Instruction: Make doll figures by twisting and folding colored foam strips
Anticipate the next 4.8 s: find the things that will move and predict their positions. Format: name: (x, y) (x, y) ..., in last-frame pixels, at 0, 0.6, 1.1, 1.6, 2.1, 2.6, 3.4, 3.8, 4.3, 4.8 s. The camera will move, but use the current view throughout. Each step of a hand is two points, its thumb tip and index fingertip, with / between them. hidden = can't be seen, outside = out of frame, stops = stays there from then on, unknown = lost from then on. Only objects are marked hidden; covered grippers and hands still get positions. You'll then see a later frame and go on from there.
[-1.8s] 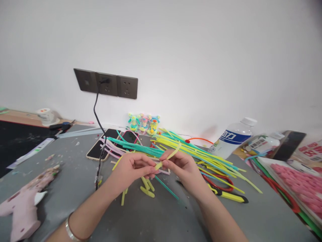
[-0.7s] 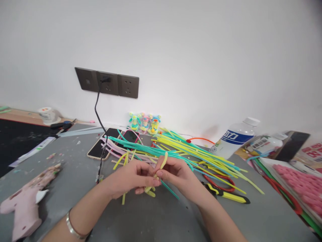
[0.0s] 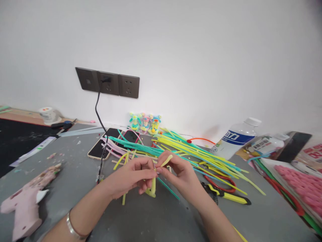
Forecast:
yellow pipe cleaner strip: (157, 169) (159, 172) (156, 173) (159, 168) (158, 168) (157, 164) (157, 159) (157, 160) (156, 161) (151, 166)
left hand: (160, 172)/(150, 177) (160, 173)/(153, 180) (156, 168)/(151, 175) (155, 163)/(150, 166) (157, 169)/(153, 167) (154, 166)/(153, 167) (152, 158)/(151, 160) (154, 162)/(156, 161) (154, 161)/(156, 163) (158, 165)/(157, 167)
right hand: (157, 166)/(158, 170) (159, 169)/(159, 173) (160, 173)/(157, 176) (158, 170)/(155, 169) (159, 168)/(158, 172) (161, 160)/(162, 165) (163, 159)/(163, 159) (161, 160)/(163, 163) (160, 161)/(158, 159) (160, 165)/(160, 165)

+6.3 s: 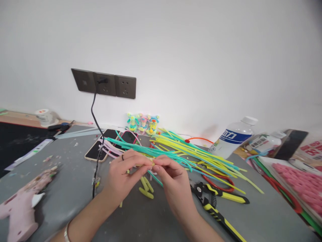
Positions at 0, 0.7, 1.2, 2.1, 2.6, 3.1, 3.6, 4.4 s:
yellow pipe cleaner strip: (151, 161) (148, 163) (145, 165) (149, 163) (148, 162) (150, 163) (151, 163) hidden
left hand: (148, 163)/(152, 167) (149, 162)/(148, 165) (151, 165)/(150, 167) (149, 162)/(151, 165) (147, 160)/(147, 166) (147, 162)/(152, 164) (149, 162)/(152, 163) (134, 154)/(128, 159)
right hand: (152, 165)/(155, 164) (153, 166)/(153, 165) (154, 166)/(153, 169) (153, 164)/(155, 169) (158, 157)/(155, 161) (155, 162)/(156, 165) (155, 162)/(157, 167) (183, 144)/(181, 149)

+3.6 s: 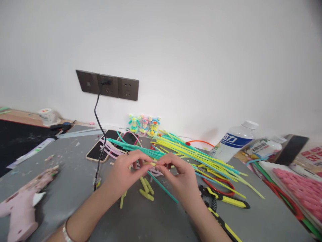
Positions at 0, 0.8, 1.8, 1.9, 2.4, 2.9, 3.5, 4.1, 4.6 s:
yellow pipe cleaner strip: (152, 164) hidden (141, 189) stops
yellow pipe cleaner strip: hidden (128, 181) (116, 174) (112, 169) (112, 152) (162, 160) (183, 157) (179, 159) (178, 164)
short folded yellow pipe cleaner: (144, 185) (144, 185) (144, 185) (144, 185) (144, 185) (144, 185) (148, 182) (150, 173) (151, 164)
left hand: (150, 163)/(153, 164) (135, 155)/(129, 160) (136, 147)/(131, 148) (133, 143)/(130, 144) (117, 137)/(112, 137) (152, 163)/(148, 166) (144, 177)/(146, 178) (145, 173)/(147, 172) (151, 165)/(149, 164)
right hand: (157, 163)/(158, 168) (184, 146)/(183, 151) (143, 191)/(149, 191) (143, 186)/(150, 188) (156, 163)/(152, 159) (168, 153)/(162, 168) (172, 151)/(166, 160) (165, 155)/(164, 159) (158, 161)/(161, 165)

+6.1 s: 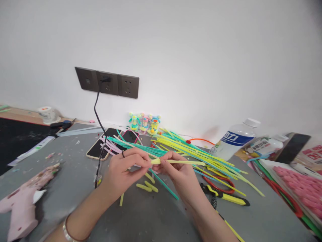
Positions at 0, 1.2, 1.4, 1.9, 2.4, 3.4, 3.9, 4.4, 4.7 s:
yellow pipe cleaner strip: (176, 162) (170, 166) (169, 166) (166, 172) (158, 174) (164, 162) (158, 172) (158, 171) (157, 169)
short folded yellow pipe cleaner: (155, 162) (149, 181) stops
left hand: (148, 163)/(148, 170) (154, 165)/(153, 174) (157, 170)/(154, 174) (154, 161)/(149, 169) (151, 154)/(146, 161) (158, 171)/(154, 173) (160, 187)/(153, 186) (161, 177)/(152, 179) (159, 173)/(152, 176)
right hand: (159, 158)/(161, 162) (157, 165)/(155, 168) (155, 166)/(154, 169) (156, 168)/(153, 171) (151, 171)/(147, 162) (158, 164)/(159, 166) (155, 173)/(153, 177) (156, 168)/(157, 172) (157, 168)/(157, 171)

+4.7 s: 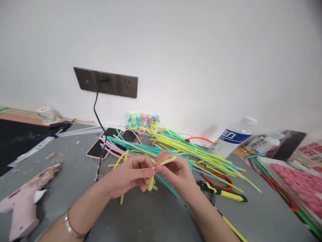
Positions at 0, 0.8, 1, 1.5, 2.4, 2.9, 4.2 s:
yellow pipe cleaner strip: (156, 167) (158, 166) (158, 165) (157, 164) (158, 162) (158, 158) (158, 157)
left hand: (158, 171)/(151, 174) (159, 168)/(153, 172) (159, 168)/(153, 171) (154, 167)/(155, 174) (152, 163)/(155, 164) (156, 165)/(153, 169) (153, 163)/(155, 171)
right hand: (156, 166)/(156, 169) (156, 166)/(157, 168) (155, 165)/(156, 169) (158, 161)/(160, 168) (160, 156)/(157, 158) (159, 157)/(159, 160) (158, 155)/(163, 158)

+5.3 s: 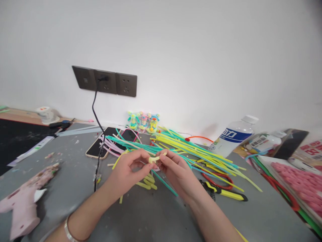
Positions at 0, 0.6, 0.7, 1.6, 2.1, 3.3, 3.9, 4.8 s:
yellow pipe cleaner strip: (156, 159) (158, 161) (158, 161) (157, 161) (154, 165) (154, 171) (153, 168) (160, 165)
left hand: (152, 163)/(153, 166) (156, 170)/(149, 178) (156, 169)/(148, 177) (155, 170)/(151, 178) (158, 168)/(149, 177) (154, 163)/(149, 169) (152, 155)/(146, 161) (155, 165)/(153, 163)
right hand: (161, 154)/(161, 159) (159, 154)/(162, 157) (156, 157)/(159, 158) (153, 164)/(156, 168) (154, 161)/(155, 166) (157, 169)/(153, 170) (156, 169)/(149, 172) (159, 167)/(162, 169)

